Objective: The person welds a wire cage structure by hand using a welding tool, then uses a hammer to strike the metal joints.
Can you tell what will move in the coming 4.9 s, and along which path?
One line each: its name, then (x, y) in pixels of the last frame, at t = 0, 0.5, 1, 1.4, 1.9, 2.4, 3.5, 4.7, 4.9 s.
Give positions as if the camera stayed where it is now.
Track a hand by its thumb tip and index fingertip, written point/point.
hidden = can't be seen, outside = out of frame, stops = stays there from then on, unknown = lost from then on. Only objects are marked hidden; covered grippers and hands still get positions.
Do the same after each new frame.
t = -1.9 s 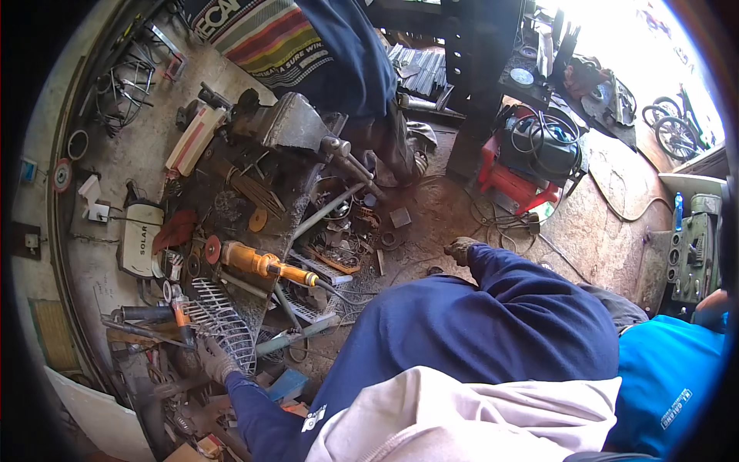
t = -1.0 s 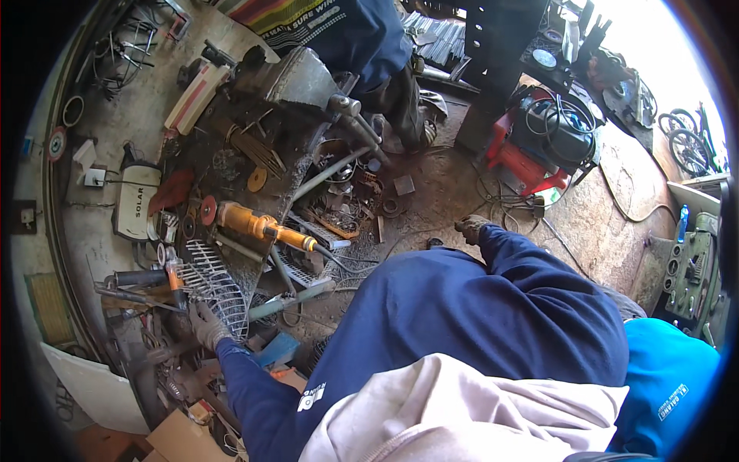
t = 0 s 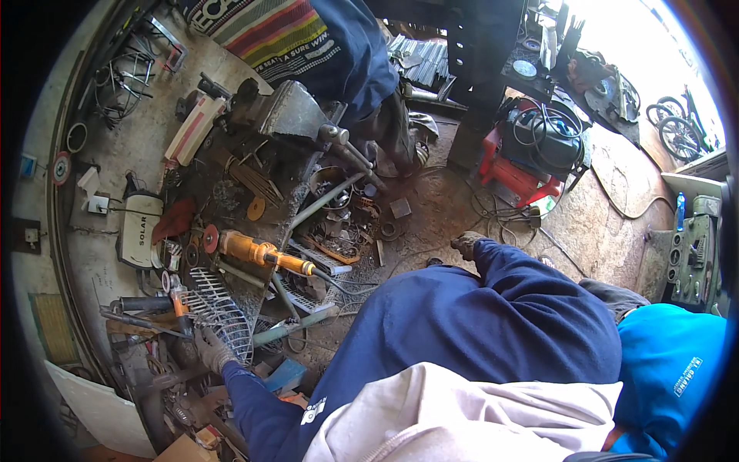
right hand: (453, 244)/(458, 247) (453, 243)/(459, 247) (451, 241)/(457, 246) (452, 241)/(459, 247) (451, 242)/(460, 251) (454, 244)/(464, 253) (454, 243)/(463, 251) (460, 229)/(467, 249) (460, 230)/(466, 251)

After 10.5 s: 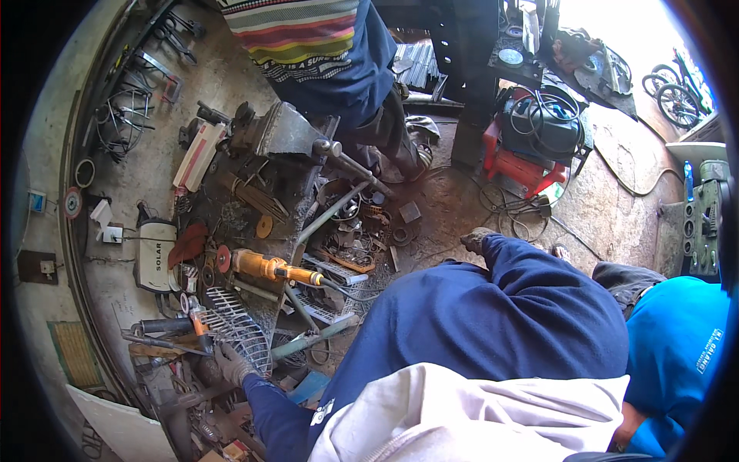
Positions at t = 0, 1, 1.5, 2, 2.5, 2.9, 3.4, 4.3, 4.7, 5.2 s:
right hand: (461, 238)/(471, 247) (462, 239)/(471, 247) (461, 241)/(469, 248) (465, 241)/(473, 249) (466, 244)/(475, 253) (464, 260)/(473, 268) (472, 254)/(480, 257) (482, 204)/(485, 205) (486, 194)/(491, 198) (468, 202)/(476, 206)

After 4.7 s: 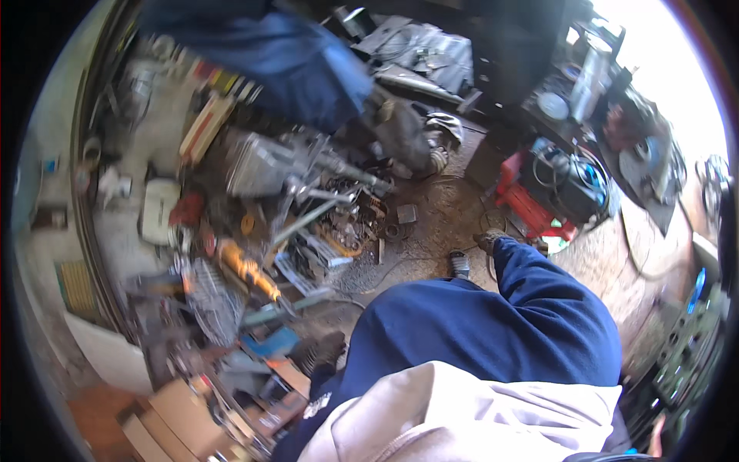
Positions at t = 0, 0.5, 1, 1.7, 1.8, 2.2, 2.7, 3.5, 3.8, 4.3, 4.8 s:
welding electrode holder: (135, 282) (135, 282) (135, 282) (135, 282) (135, 282) (135, 282) (148, 264) (166, 358) (180, 368) (189, 362) (238, 337)
left hand: (341, 336)/(341, 335) (372, 364)/(370, 357) (368, 386)/(371, 387) (296, 375)/(295, 371) (262, 362)/(264, 360) (158, 297)/(155, 294) (150, 264)/(152, 261) (181, 351)/(169, 342) (209, 365)/(196, 351) (236, 364)/(231, 351) (205, 298)/(196, 286)
right hand: (474, 239)/(480, 241) (453, 240)/(461, 245) (396, 278)/(407, 285) (354, 295)/(366, 298) (354, 294)/(366, 296) (359, 310)/(369, 315) (378, 364)/(384, 369) (184, 365)/(181, 346) (199, 362)/(203, 347) (208, 356)/(210, 344) (263, 337)/(267, 319)

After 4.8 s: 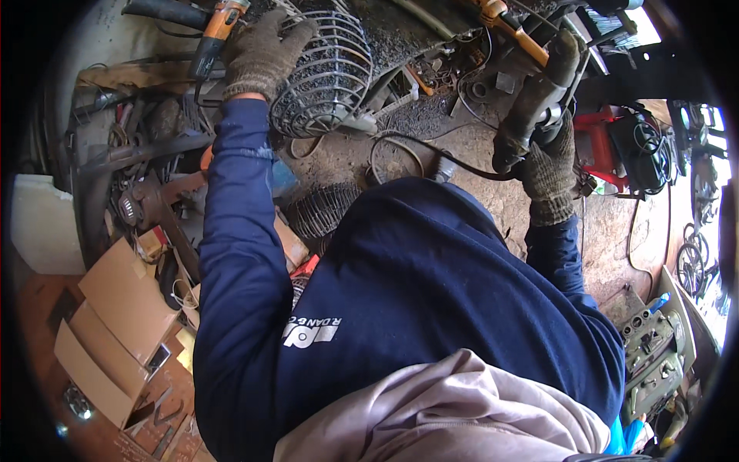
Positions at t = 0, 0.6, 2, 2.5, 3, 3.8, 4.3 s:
wire cage: (319, 69) (294, 84) (310, 91) (308, 90) (307, 81) (309, 83) (310, 91)
welding electrode holder: (536, 104) (517, 122) (459, 112) (459, 112) (485, 108) (469, 109) (491, 127)
left hand: (316, 27)/(281, 13) (283, 45)/(264, 43) (299, 33)/(267, 33) (296, 34)/(262, 33) (297, 35)/(271, 40) (297, 31)/(271, 26) (297, 47)/(286, 32)
right hand: (513, 127)/(534, 102) (507, 143)/(517, 121) (466, 137)/(484, 109) (463, 139)/(481, 114) (489, 135)/(493, 116) (470, 138)/(483, 115) (480, 149)/(493, 126)

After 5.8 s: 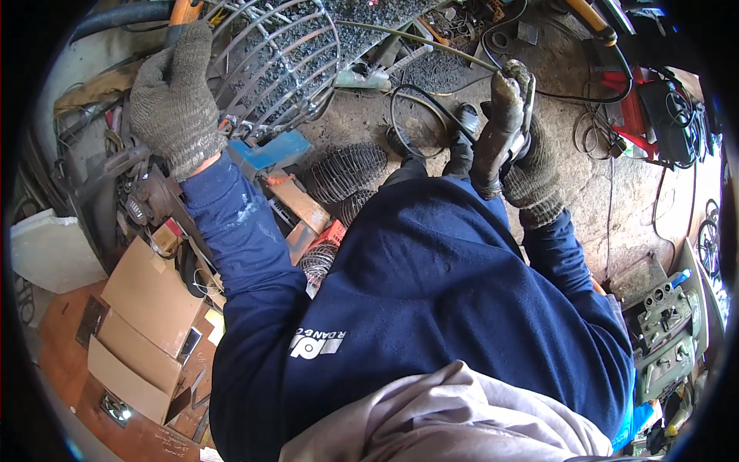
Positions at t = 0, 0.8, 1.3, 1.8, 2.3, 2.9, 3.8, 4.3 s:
welding electrode holder: (503, 125) (505, 122) (507, 119) (518, 119) (506, 118) (503, 115) stops
left hand: (202, 31)/(185, 45) (209, 23)/(187, 40) (210, 38)/(178, 49) (215, 15)/(186, 33) (211, 10)/(187, 36) (197, 39)/(172, 42) (209, 9)/(188, 35) (194, 21)/(183, 25)
right hand: (480, 155)/(496, 101) (485, 150)/(497, 102) (486, 144)/(492, 111) (490, 139)/(505, 100) (478, 149)/(492, 103) (484, 136)/(492, 104) (480, 146)/(488, 109) (476, 140)/(479, 109)

